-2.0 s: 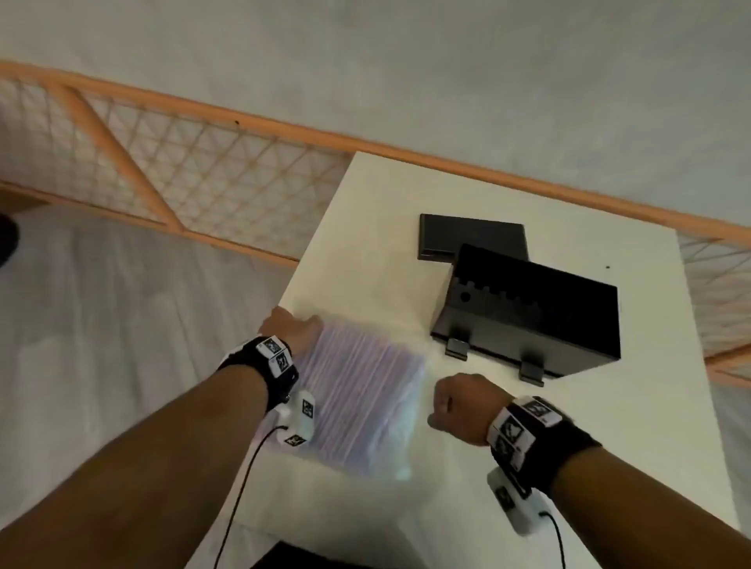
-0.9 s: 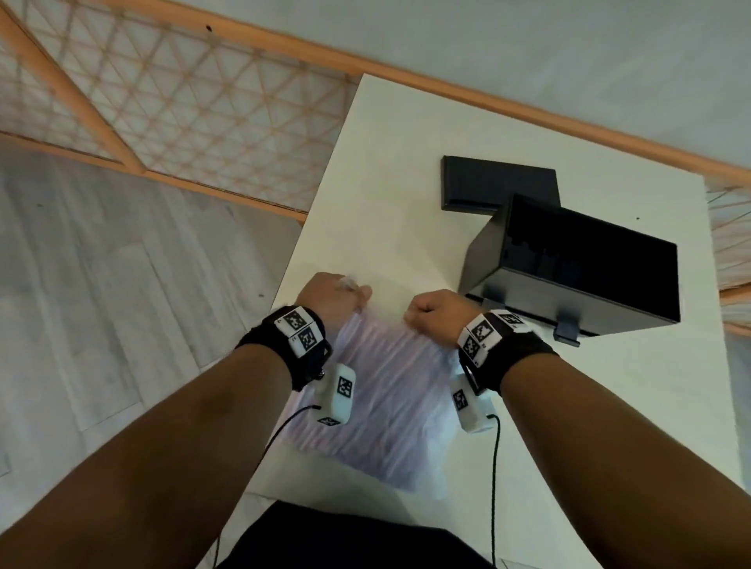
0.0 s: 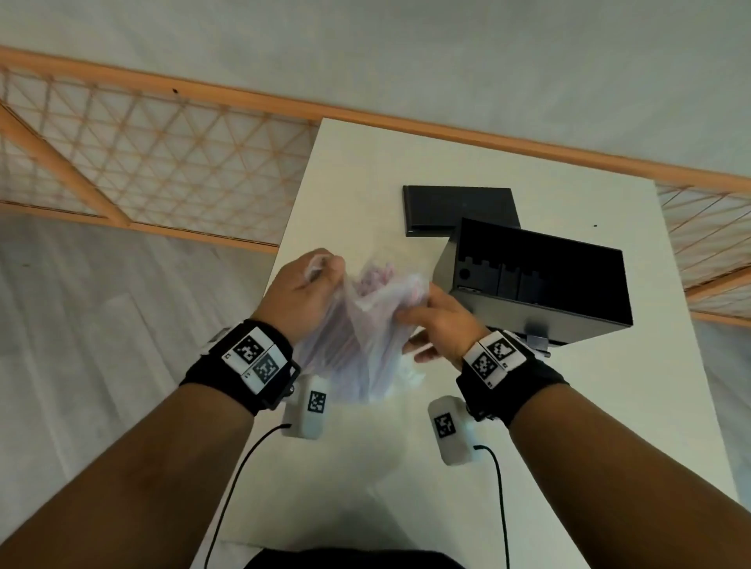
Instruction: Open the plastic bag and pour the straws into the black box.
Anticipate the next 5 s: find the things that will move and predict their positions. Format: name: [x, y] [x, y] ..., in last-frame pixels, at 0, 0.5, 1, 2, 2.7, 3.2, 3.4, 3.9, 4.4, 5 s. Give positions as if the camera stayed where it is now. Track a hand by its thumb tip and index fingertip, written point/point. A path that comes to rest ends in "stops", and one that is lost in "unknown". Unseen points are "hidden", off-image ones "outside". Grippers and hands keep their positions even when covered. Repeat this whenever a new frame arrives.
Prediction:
clear plastic bag: [361, 331] [374, 261] [445, 233] [529, 186] [550, 161] [534, 225] [532, 235] [588, 237] [565, 238] [570, 229]
bunch of pink and blue striped straws: [358, 334] [372, 255] [472, 240] [565, 187] [577, 157] [550, 228] [548, 244] [638, 245] [598, 249] [611, 245]
left hand: [338, 260]/[335, 287] [304, 232]/[323, 263] [371, 190]/[430, 212] [573, 152]/[528, 176] [559, 242]/[520, 165] [528, 276]/[510, 208] [519, 274]/[513, 224] [598, 205]/[540, 143] [625, 196]/[589, 173] [610, 111]/[570, 150]
right hand: [395, 315]/[393, 299] [407, 279]/[396, 251] [516, 161]/[452, 224] [570, 166]/[567, 180] [534, 214]/[570, 155] [538, 280]/[570, 214] [542, 278]/[573, 221] [627, 250]/[655, 177] [543, 261]/[560, 194] [579, 180]/[573, 191]

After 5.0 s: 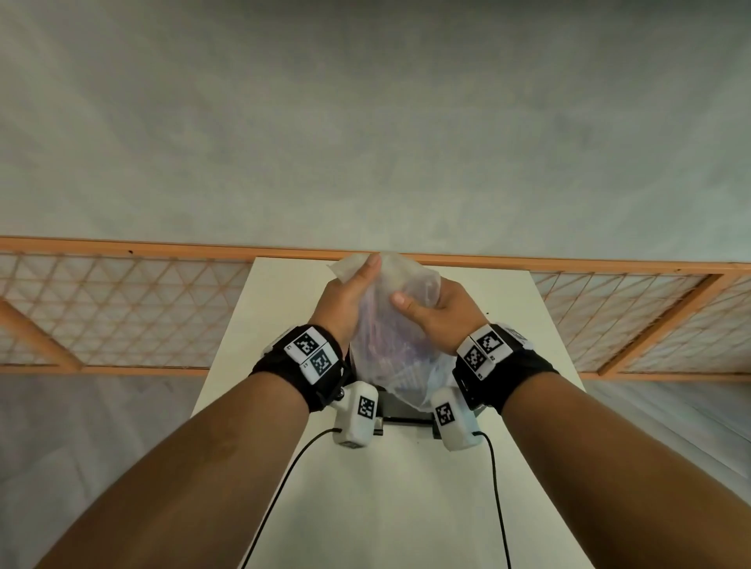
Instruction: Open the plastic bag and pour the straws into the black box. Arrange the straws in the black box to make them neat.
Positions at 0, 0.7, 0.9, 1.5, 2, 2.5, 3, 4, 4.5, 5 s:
clear plastic bag: [397, 328] [387, 336] [383, 338] [379, 315] [380, 283] [407, 208] [408, 194] [272, 342] hidden hidden
bunch of pink and blue striped straws: [394, 340] [389, 350] [385, 351] [383, 349] [379, 349] [376, 359] [376, 359] [373, 348] [365, 370] [356, 397]
open black box: [407, 408] [407, 408] [407, 408] [407, 408] [407, 408] [407, 408] [407, 408] [415, 376] [416, 395] [413, 420]
left hand: [383, 254]/[391, 274] [361, 284]/[368, 286] [359, 285]/[365, 288] [346, 268]/[359, 279] [324, 261]/[365, 267] [286, 252]/[338, 263] [419, 300]/[369, 192] [287, 357]/[264, 356] [305, 423]/[296, 423] [313, 432]/[305, 430]
right hand: [391, 295]/[397, 301] [397, 291]/[399, 294] [396, 292]/[404, 294] [375, 302]/[394, 266] [404, 257]/[405, 268] [443, 193]/[437, 208] [417, 184]/[409, 233] [435, 413]/[435, 396] [437, 422]/[433, 415] [422, 455]/[431, 452]

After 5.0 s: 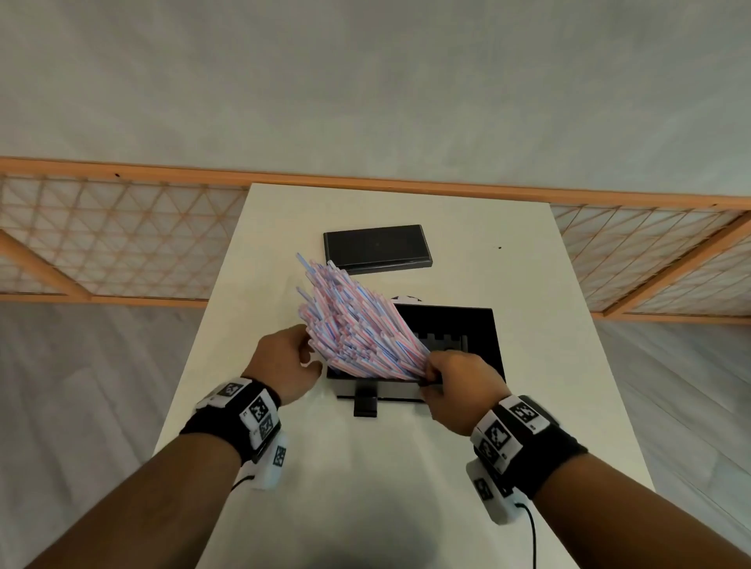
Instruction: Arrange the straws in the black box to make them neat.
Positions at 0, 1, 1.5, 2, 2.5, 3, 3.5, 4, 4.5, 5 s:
bunch of pink and blue striped straws: [358, 328] [367, 314] [359, 320] [355, 317] [369, 321] [369, 319] [366, 320] [365, 321] [363, 317] [358, 306]
left hand: [314, 361]/[305, 359] [379, 321]/[377, 351] [355, 321]/[327, 345] [376, 316]/[354, 333] [371, 318]/[358, 328] [360, 318]/[364, 338] [335, 317]/[326, 346] [356, 314]/[346, 345] [354, 312]/[355, 349] [356, 308]/[363, 330]
right hand: [424, 385]/[434, 383] [396, 364]/[399, 359] [393, 368]/[411, 340] [402, 349]/[388, 318] [407, 371]/[439, 369] [384, 373]/[395, 370] [399, 368]/[436, 374] [410, 350]/[430, 321] [386, 372]/[402, 318] [384, 329]/[386, 300]

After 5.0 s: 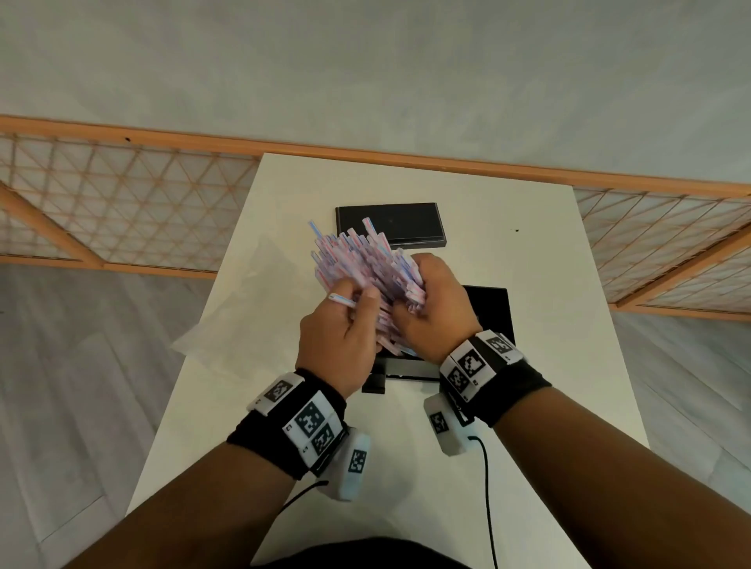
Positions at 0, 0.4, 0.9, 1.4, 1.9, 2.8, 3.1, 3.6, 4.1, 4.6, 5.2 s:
bunch of pink and blue striped straws: [370, 282] [379, 296] [386, 289] [386, 290] [385, 289] [389, 293] [389, 294] [392, 291] [389, 287] [386, 297] [390, 299]
left hand: [368, 282]/[374, 306] [357, 293]/[332, 313] [389, 300]/[375, 327] [380, 288]/[371, 333] [365, 278]/[352, 299] [374, 283]/[349, 280] [375, 294]/[351, 288] [390, 298]/[362, 293] [377, 283]/[347, 277] [400, 328]/[344, 286] [402, 342]/[342, 290]
right hand: [396, 306]/[399, 277] [415, 352]/[452, 353] [387, 365]/[404, 352] [380, 356]/[401, 347] [367, 362]/[374, 331] [412, 371]/[431, 363] [410, 368]/[440, 369] [383, 370]/[410, 351] [366, 363]/[388, 344] [445, 336]/[469, 333] [483, 249]/[491, 264]

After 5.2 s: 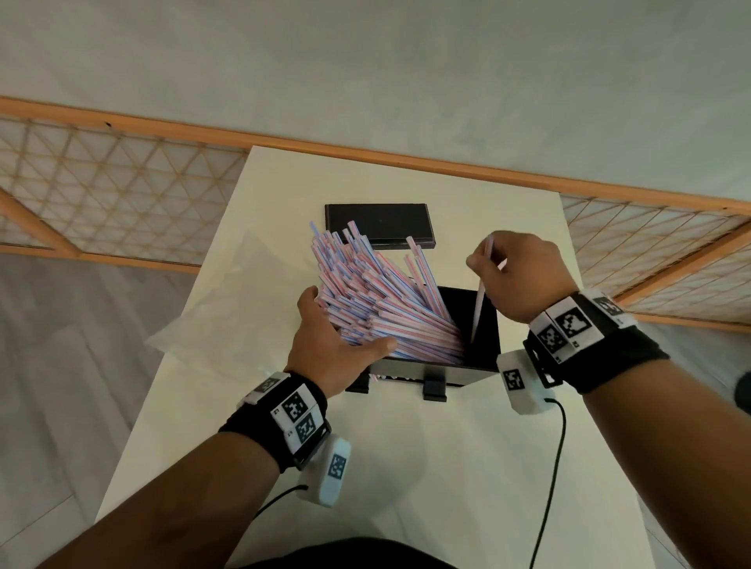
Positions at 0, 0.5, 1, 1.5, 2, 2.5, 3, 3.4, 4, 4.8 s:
bunch of pink and blue striped straws: [379, 300] [375, 301] [366, 295] [379, 295] [361, 295] [369, 294] [371, 290] [371, 287] stops
left hand: [389, 344]/[330, 290] [398, 354]/[330, 290] [374, 288]/[318, 267] [400, 280]/[379, 261] [312, 253]/[314, 261] [352, 277]/[341, 282] [365, 282]/[341, 278] [375, 312]/[349, 287] [370, 300]/[349, 279] [309, 245]/[297, 238]
right hand: [473, 253]/[481, 268] [435, 349]/[446, 321] [401, 338]/[412, 308] [383, 331]/[398, 299] [401, 338]/[440, 302] [384, 360]/[412, 365] [366, 366]/[380, 332] [365, 389]/[385, 354] [353, 376]/[363, 312] [342, 370]/[367, 346]

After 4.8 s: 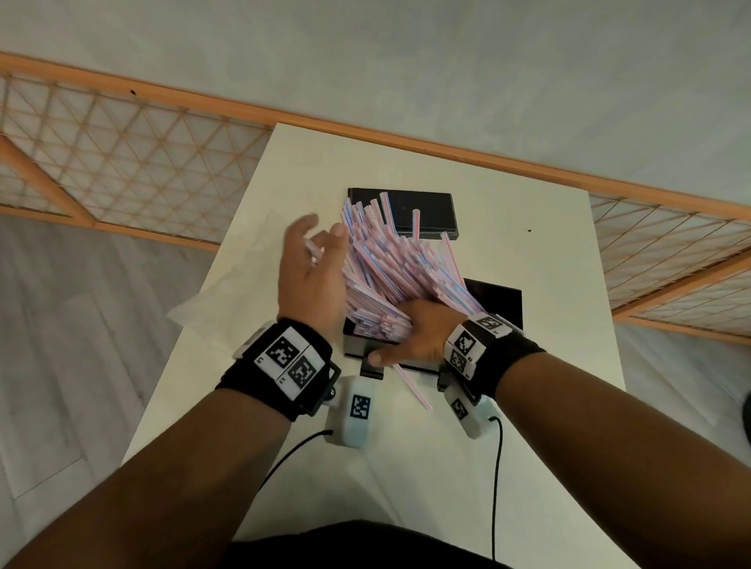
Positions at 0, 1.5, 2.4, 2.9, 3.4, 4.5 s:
bunch of pink and blue striped straws: [397, 272] [401, 270] [407, 272] [408, 288] stops
single striped straw: [412, 386] [412, 386] [412, 386] [412, 386] [399, 370] [468, 256]
left hand: [343, 227]/[328, 219] [376, 268]/[372, 271] [416, 293]/[354, 259] [408, 319]/[350, 262] [414, 342]/[351, 264] [385, 244]/[339, 236]
right hand: [365, 357]/[387, 335] [377, 370]/[384, 328] [394, 361]/[411, 327] [445, 382]/[454, 379] [394, 382]/[405, 367] [448, 310]/[464, 324]

